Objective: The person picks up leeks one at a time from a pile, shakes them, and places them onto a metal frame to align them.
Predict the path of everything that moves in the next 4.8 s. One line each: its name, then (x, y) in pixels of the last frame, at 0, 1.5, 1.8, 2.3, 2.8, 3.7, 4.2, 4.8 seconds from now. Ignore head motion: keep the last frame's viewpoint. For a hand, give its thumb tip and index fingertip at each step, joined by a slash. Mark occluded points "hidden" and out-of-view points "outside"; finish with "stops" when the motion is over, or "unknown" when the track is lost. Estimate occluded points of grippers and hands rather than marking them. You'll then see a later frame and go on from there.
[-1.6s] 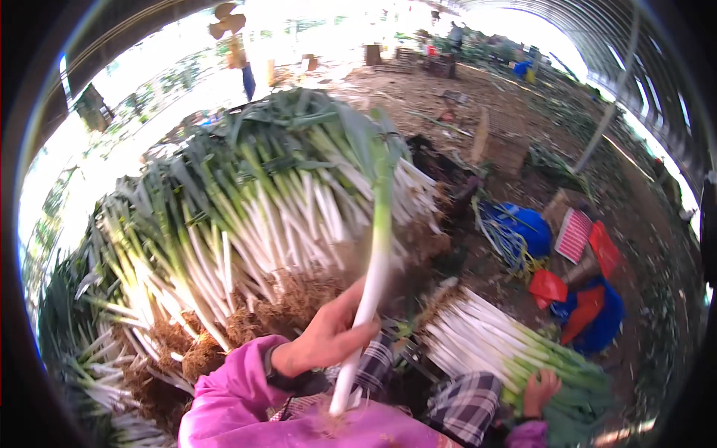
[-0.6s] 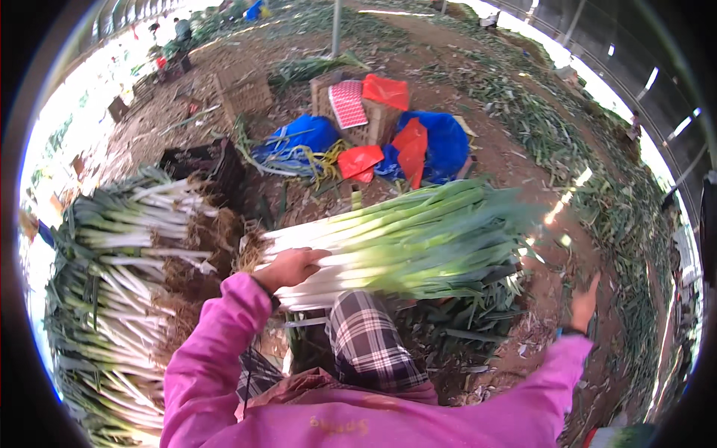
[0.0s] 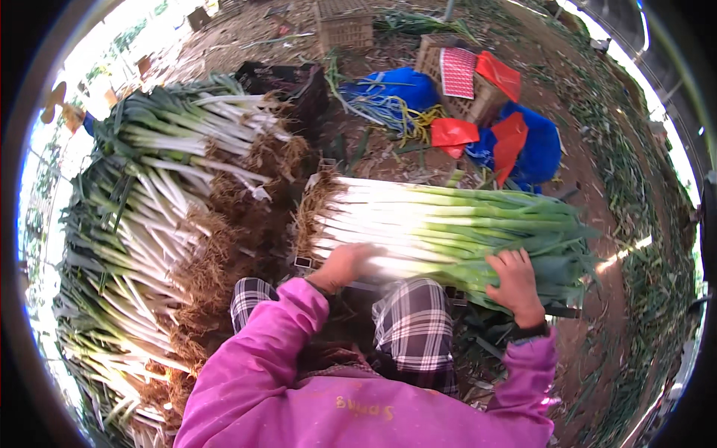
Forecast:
pair of leeks: hidden hidden hidden hidden hidden (147, 206) (150, 201) (96, 278)
left hand: (378, 268)/(383, 248) (349, 273)/(365, 249) (349, 274)/(363, 254) (346, 274)/(364, 250) (342, 268)/(357, 250) (167, 212)/(161, 217) (178, 197)/(164, 203) (147, 327)/(136, 299)
right hand: (489, 285)/(488, 254) (560, 272)/(574, 277) (550, 264)/(553, 262) (529, 296)/(531, 293) (474, 258)/(479, 240) (488, 264)/(493, 250) (487, 264)/(491, 249) (317, 198)/(310, 182)

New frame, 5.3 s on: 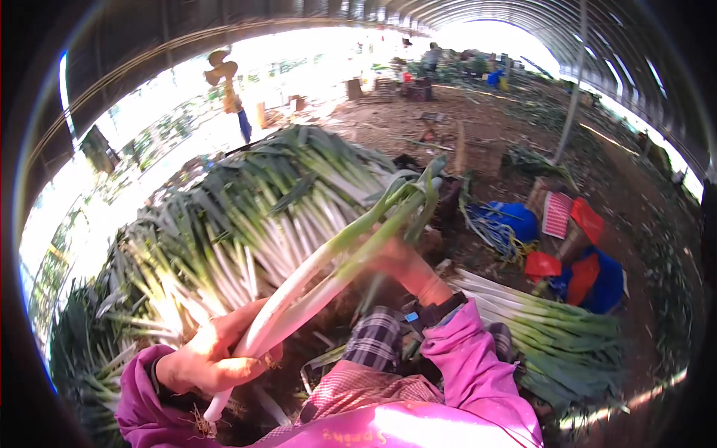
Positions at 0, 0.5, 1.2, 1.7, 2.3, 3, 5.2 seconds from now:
pair of leeks: (342, 255) (554, 291) (524, 323) (527, 320) hidden hidden hidden
leek: hidden hidden hidden hidden hidden (332, 197) (524, 328)
left hand: (259, 370)/(281, 303) (458, 290)/(478, 274) (452, 301)/(452, 295) (457, 298)/(459, 287) (477, 314)/(476, 303) (356, 212)/(356, 211) (441, 298)/(440, 300)
right hand: (364, 256)/(367, 227) (685, 276)/(675, 255) (661, 348)/(660, 358) (521, 338)/(529, 317) (533, 349)/(538, 329) (532, 349)/(536, 332) (548, 325)/(545, 316)

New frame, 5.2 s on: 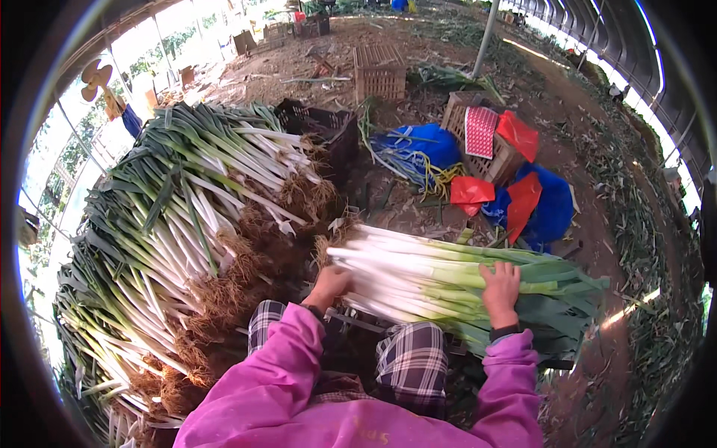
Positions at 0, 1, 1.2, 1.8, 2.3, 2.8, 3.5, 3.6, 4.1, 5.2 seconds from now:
leek: (448, 278) (448, 285) (448, 285) (440, 294) (431, 274) hidden hidden hidden hidden hidden
left hand: (334, 262)/(336, 262) (359, 283)/(354, 253) (361, 280)/(353, 250) (337, 275)/(338, 271) (339, 266)/(342, 258) (370, 270)/(361, 240) (164, 234)/(157, 227) (175, 220)/(174, 215) (177, 197)/(155, 184) (200, 204)/(202, 201)
right hand: (479, 270)/(472, 259) (478, 297)/(491, 261) (478, 302)/(495, 263) (506, 309)/(508, 297) (471, 300)/(475, 254) (462, 303)/(471, 263) (473, 293)/(490, 259) (478, 294)/(494, 262) (479, 297)/(496, 266) (470, 297)/(479, 267)

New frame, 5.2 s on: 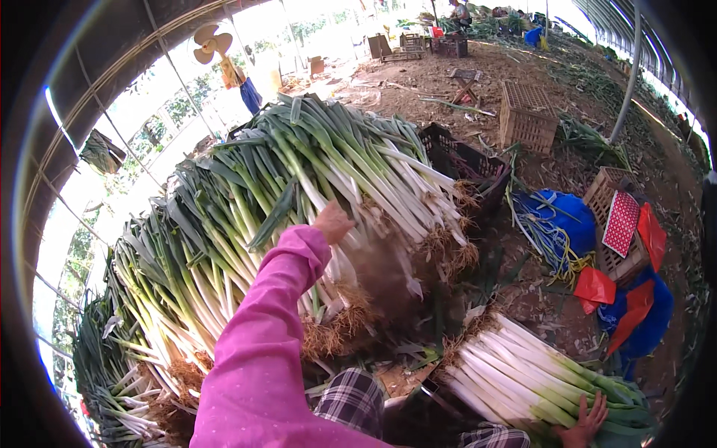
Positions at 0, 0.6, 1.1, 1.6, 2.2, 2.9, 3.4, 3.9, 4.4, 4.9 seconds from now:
pair of leeks: (314, 196) (205, 128) (378, 181) (645, 364) (562, 367) (557, 374) (557, 374) hidden hidden hidden
leek: hidden hidden hidden hidden hidden hidden hidden hidden (317, 216) (289, 253)
left hand: (345, 228)/(347, 225) (174, 60)/(184, 59) unknown
right hand: (563, 423)/(586, 398) (557, 422)/(588, 383) outside/(604, 182) unknown

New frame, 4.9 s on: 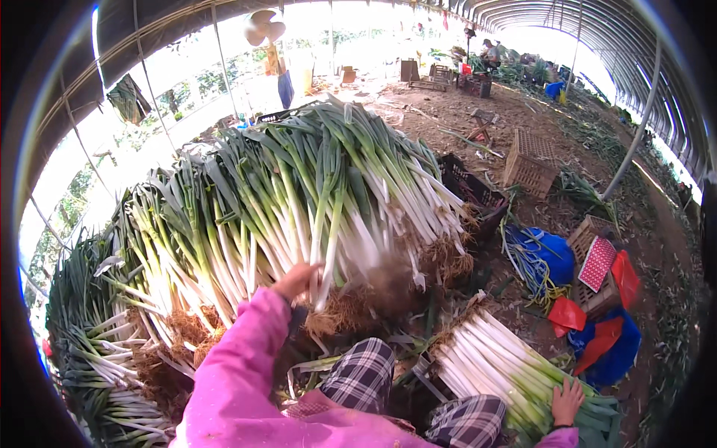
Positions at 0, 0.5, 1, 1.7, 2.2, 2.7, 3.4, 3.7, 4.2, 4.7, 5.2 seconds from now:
leek: (318, 230) (178, 135) (558, 341) (500, 415) (500, 415) (500, 415) hidden hidden hidden hidden hidden
left hand: (323, 260)/(321, 268) (144, 135)/(155, 128) (395, 291)/(454, 236) (464, 387)/(481, 384) (457, 390)/(478, 384) (455, 387)/(458, 370) (459, 378)/(458, 362) (473, 377)/(476, 365) (503, 378)/(510, 373) (483, 388)/(493, 385) (502, 390)/(515, 383)
right hand: (556, 390)/(567, 379) (536, 366)/(548, 353) (620, 423)/(629, 381) outside (518, 440)/(525, 426) (520, 438)/(528, 426) (513, 416)/(513, 415) (511, 418)/(510, 418) (513, 424)/(514, 420) (525, 423)/(527, 420) (527, 425)/(528, 422)

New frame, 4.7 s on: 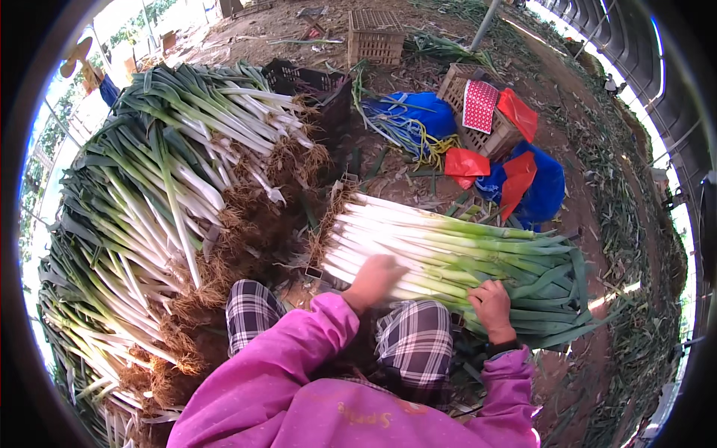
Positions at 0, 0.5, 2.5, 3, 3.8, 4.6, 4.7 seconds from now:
leek: hidden hidden hidden (463, 226) (461, 228) (446, 225) (446, 225)
left hand: (400, 274)/(409, 267) (423, 268)/(433, 255) unknown
right hand: (470, 293)/(471, 290) (473, 296)/(473, 291) (464, 276)/(467, 263) (480, 247)/(500, 222) (495, 231)/(501, 213) (474, 244)/(486, 217) (474, 244)/(486, 217)

